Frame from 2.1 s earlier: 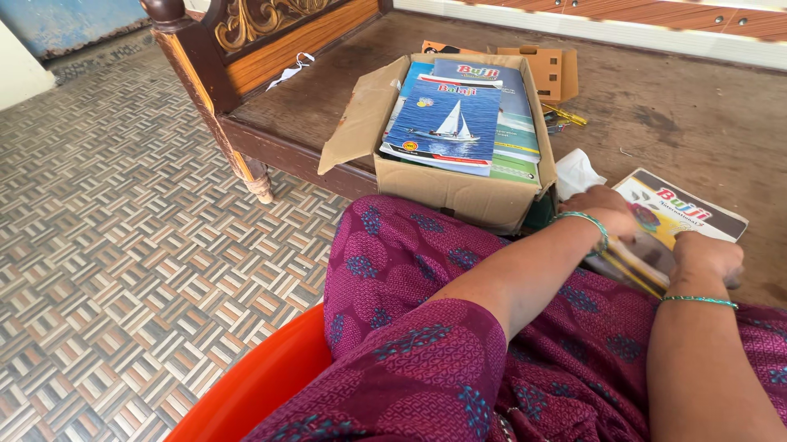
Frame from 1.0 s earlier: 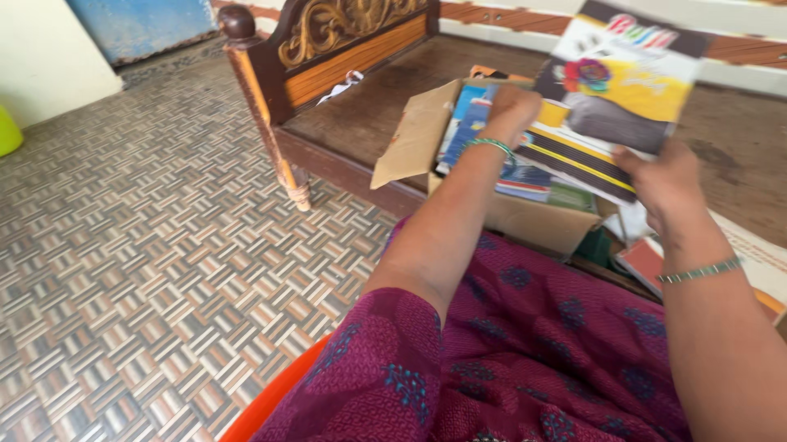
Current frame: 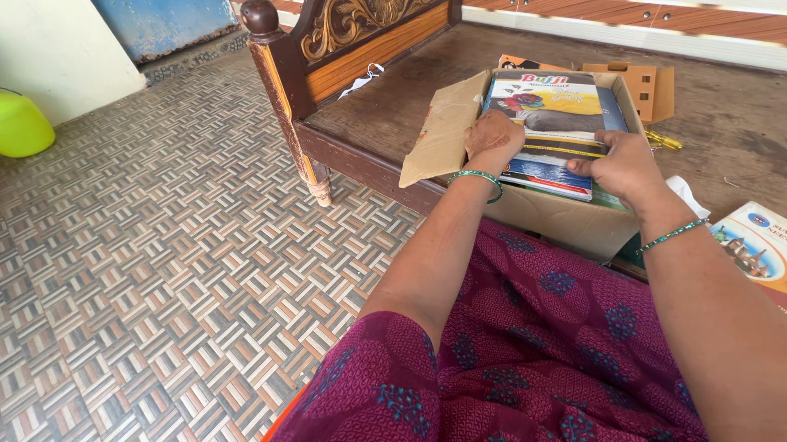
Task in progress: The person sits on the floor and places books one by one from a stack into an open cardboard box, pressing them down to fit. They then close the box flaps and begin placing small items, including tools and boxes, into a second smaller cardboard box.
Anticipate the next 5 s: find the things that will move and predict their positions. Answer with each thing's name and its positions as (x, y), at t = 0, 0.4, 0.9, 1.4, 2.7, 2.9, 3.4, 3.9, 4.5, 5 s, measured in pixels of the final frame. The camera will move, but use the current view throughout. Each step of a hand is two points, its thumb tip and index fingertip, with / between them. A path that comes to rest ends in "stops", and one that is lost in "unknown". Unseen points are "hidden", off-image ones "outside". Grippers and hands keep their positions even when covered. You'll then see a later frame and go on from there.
left hand: (517, 123)/(497, 122) (556, 161)/(504, 134) (552, 182)/(493, 130) (552, 166)/(506, 120) (552, 181)/(521, 125) (547, 193)/(515, 137) (513, 156)/(494, 130) (552, 160)/(525, 136) (587, 160)/(574, 136) (585, 159)/(573, 136)
right hand: (569, 167)/(598, 137) (565, 163)/(603, 139) (555, 191)/(600, 153) (566, 170)/(602, 146) (588, 166)/(621, 135) (589, 172)/(619, 150) (573, 174)/(601, 155) (577, 185)/(596, 169) (594, 172)/(590, 149) (589, 167)/(613, 153)

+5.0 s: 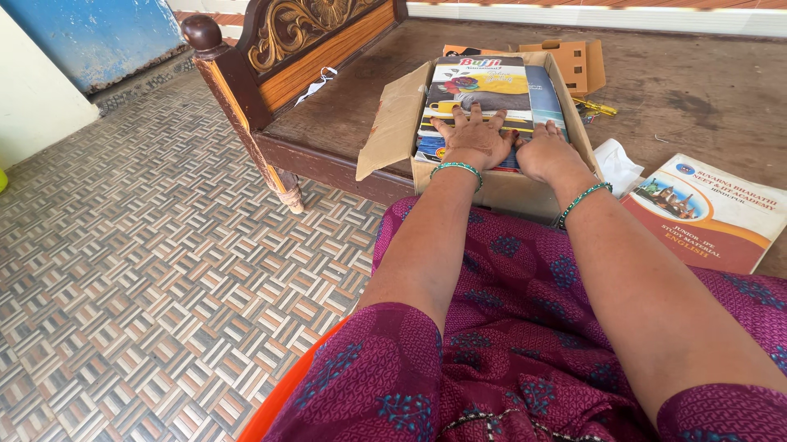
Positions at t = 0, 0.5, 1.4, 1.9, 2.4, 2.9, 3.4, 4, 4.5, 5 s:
Bujji notebook with rose cover: (480, 93) (481, 92) (424, 84) stops
white and red English study book: (701, 215) (701, 215) (718, 206) (730, 208) (737, 134) (508, 80) (484, 116) (489, 117) stops
left hand: (514, 131)/(503, 112) (522, 123)/(505, 111) (670, 222)/(649, 199) (706, 193)/(693, 196) (692, 111)/(702, 86) (455, 106)/(452, 106) (449, 128)/(433, 124) (457, 126)/(434, 125) (484, 122)/(458, 116) (493, 125)/(466, 113)
right hand: (522, 139)/(543, 123) (532, 129)/(539, 126) (732, 222)/(782, 238) (761, 232)/(784, 228) (729, 161)/(706, 151) (555, 88)/(573, 79) (528, 128)/(542, 136) (512, 128)/(543, 141) (531, 131)/(543, 136) (540, 134)/(551, 148)

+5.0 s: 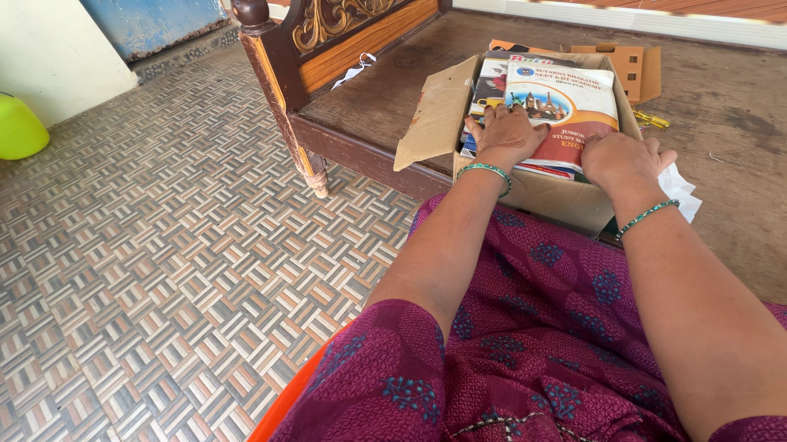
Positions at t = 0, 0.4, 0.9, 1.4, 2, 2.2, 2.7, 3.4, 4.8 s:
white and red English study book: (558, 117) (567, 110) (572, 103) stops
large cardboard box: (541, 147) (541, 147) (546, 144) (544, 144) (553, 138) (552, 140) (564, 135) (553, 132) (557, 131)
left hand: (547, 127)/(518, 112) (544, 117)/(516, 111) (405, 135)/(382, 161) (459, 155)/(450, 174) (469, 135)/(463, 159) (477, 134)/(460, 157) (493, 127)/(447, 140) (495, 141)/(504, 130) (482, 156)/(503, 117)
right hand: (595, 141)/(604, 156) (636, 135)/(649, 132) (664, 188)/(654, 195) (663, 171)/(657, 166) (686, 163)/(663, 157) (683, 174)/(670, 170) (655, 148)/(710, 111) (611, 169)/(608, 148) (634, 188)/(619, 152)

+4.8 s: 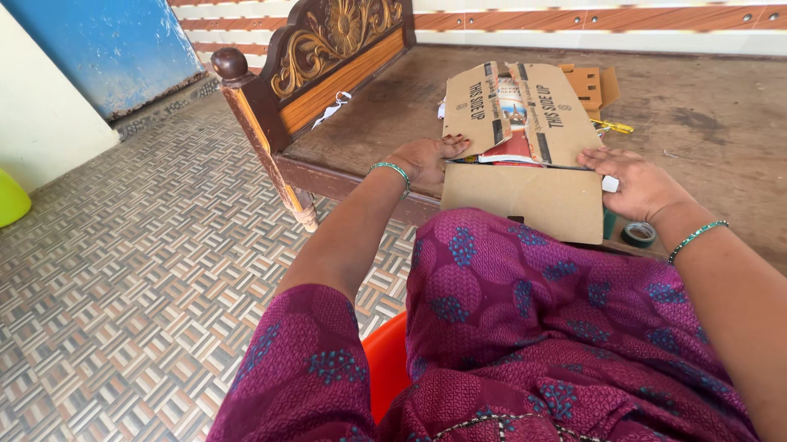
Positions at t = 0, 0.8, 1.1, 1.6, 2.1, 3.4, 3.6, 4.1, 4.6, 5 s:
large cardboard box: (523, 147) (524, 142) (520, 137) (526, 145) (540, 156) (536, 153) (537, 148) (523, 143) (422, 128) (395, 109)
left hand: (460, 177)/(473, 140) (488, 121)/(470, 102) (497, 119)/(470, 103) (509, 83)/(482, 77) (486, 57)/(466, 71) (508, 70)/(503, 65) (515, 73)/(510, 77) (532, 80)/(512, 74) (446, 76)/(434, 71) (430, 27)/(418, 32)
right hand: (598, 190)/(580, 160) (570, 112)/(593, 95) (558, 125)/(584, 108) (539, 102)/(564, 94) (535, 63)/(551, 72) (557, 89)/(560, 78) (577, 90)/(568, 92) (592, 179)/(563, 161) (458, 144)/(478, 114) (448, 139)/(447, 115)

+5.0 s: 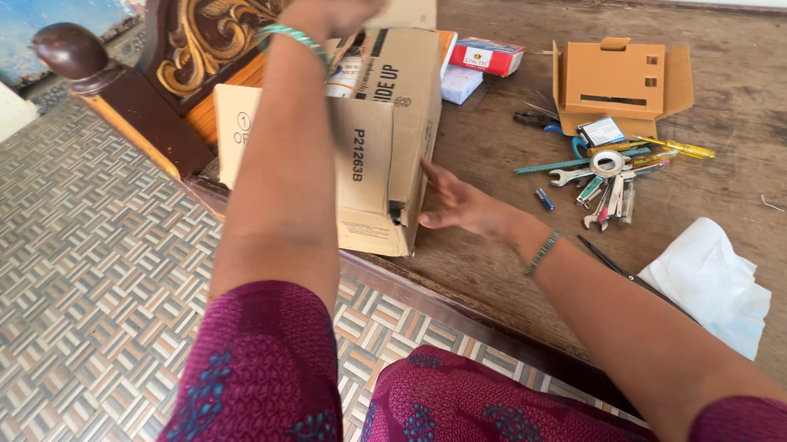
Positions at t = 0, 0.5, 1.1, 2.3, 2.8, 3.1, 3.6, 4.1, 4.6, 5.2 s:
large cardboard box: (344, 135) (247, 164) stops
small orange-brown cardboard box: (615, 81) (615, 81) (618, 84) (654, 148) (614, 202) (611, 229) (605, 232) stops
white paper-wrapped packet: (460, 83) (460, 83) (465, 76) (476, 155) (471, 155) (464, 165) (465, 232) stops
blue-handled pliers: (541, 123) (541, 123) (542, 115) hidden hidden (596, 156) (558, 129) (506, 45) (511, 56) (509, 96)
left hand: outside/(372, 4) (538, 112)/(517, 97) (489, 107)/(469, 75) (562, 127)/(571, 110) (570, 138)/(574, 139) (567, 157)/(559, 148) (535, 121)/(543, 107) (454, 104)/(416, 74) (389, 103)/(358, 74) (410, 127)/(397, 116)
right hand: (424, 225)/(425, 161) (545, 189)/(556, 170) (543, 130)/(556, 92) (704, 108)/(738, 83) (660, 175)/(631, 163) (609, 170)/(599, 148) (565, 142)/(581, 145) (516, 52)/(532, 51) (529, 65)/(541, 65) (534, 98)/(533, 93)

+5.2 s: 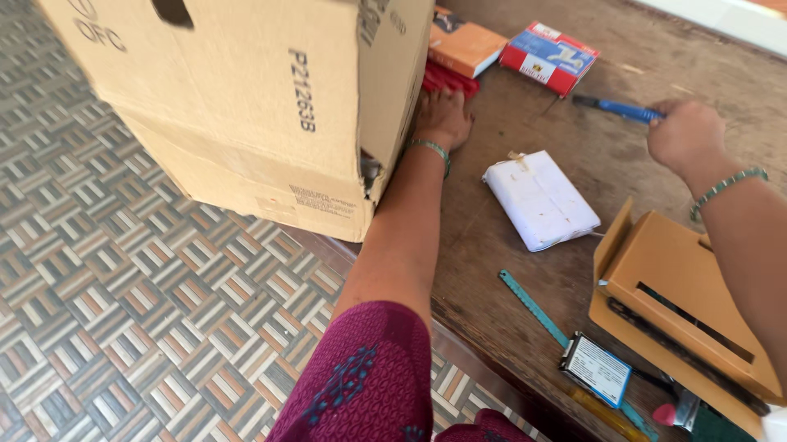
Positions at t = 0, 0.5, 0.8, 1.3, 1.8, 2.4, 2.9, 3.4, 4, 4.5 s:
red and blue product box: (548, 58) (548, 58) (548, 58) (548, 58) (497, 82) (550, 169) (550, 169) (630, 182) (654, 243) (702, 264)
flat orange box with man's photo: (464, 43) (464, 43) (464, 43) (464, 43) (464, 43) (444, 44) (496, 91) (537, 123) (533, 192) (572, 233)
blue-handled pliers: (625, 109) (635, 41) (613, 53) (659, 61) (631, 93) (477, 39) (590, 36) (631, 127) (688, 172) (584, 312)
red plastic tray: (449, 81) (554, 185) (554, 185) (554, 185) (554, 185) (554, 185) (554, 185) (554, 185) (554, 185) outside
left hand: (475, 114)/(460, 95) (493, 100)/(495, 78) (492, 113)/(477, 82) (490, 133)/(474, 103) (497, 126)/(461, 65) (461, 100)/(434, 82) (501, 130)/(464, 84) (512, 136)/(495, 134) (484, 187)/(476, 148) (763, 338)/(688, 273)
right hand: (648, 119)/(645, 112) (660, 76)/(664, 54) (620, 65)/(623, 64) (665, 87)/(662, 84) (673, 85)/(653, 79) (484, 54)/(476, 48) (624, 40)/(626, 35) (668, 137)/(663, 129) (718, 221)/(707, 206) outside

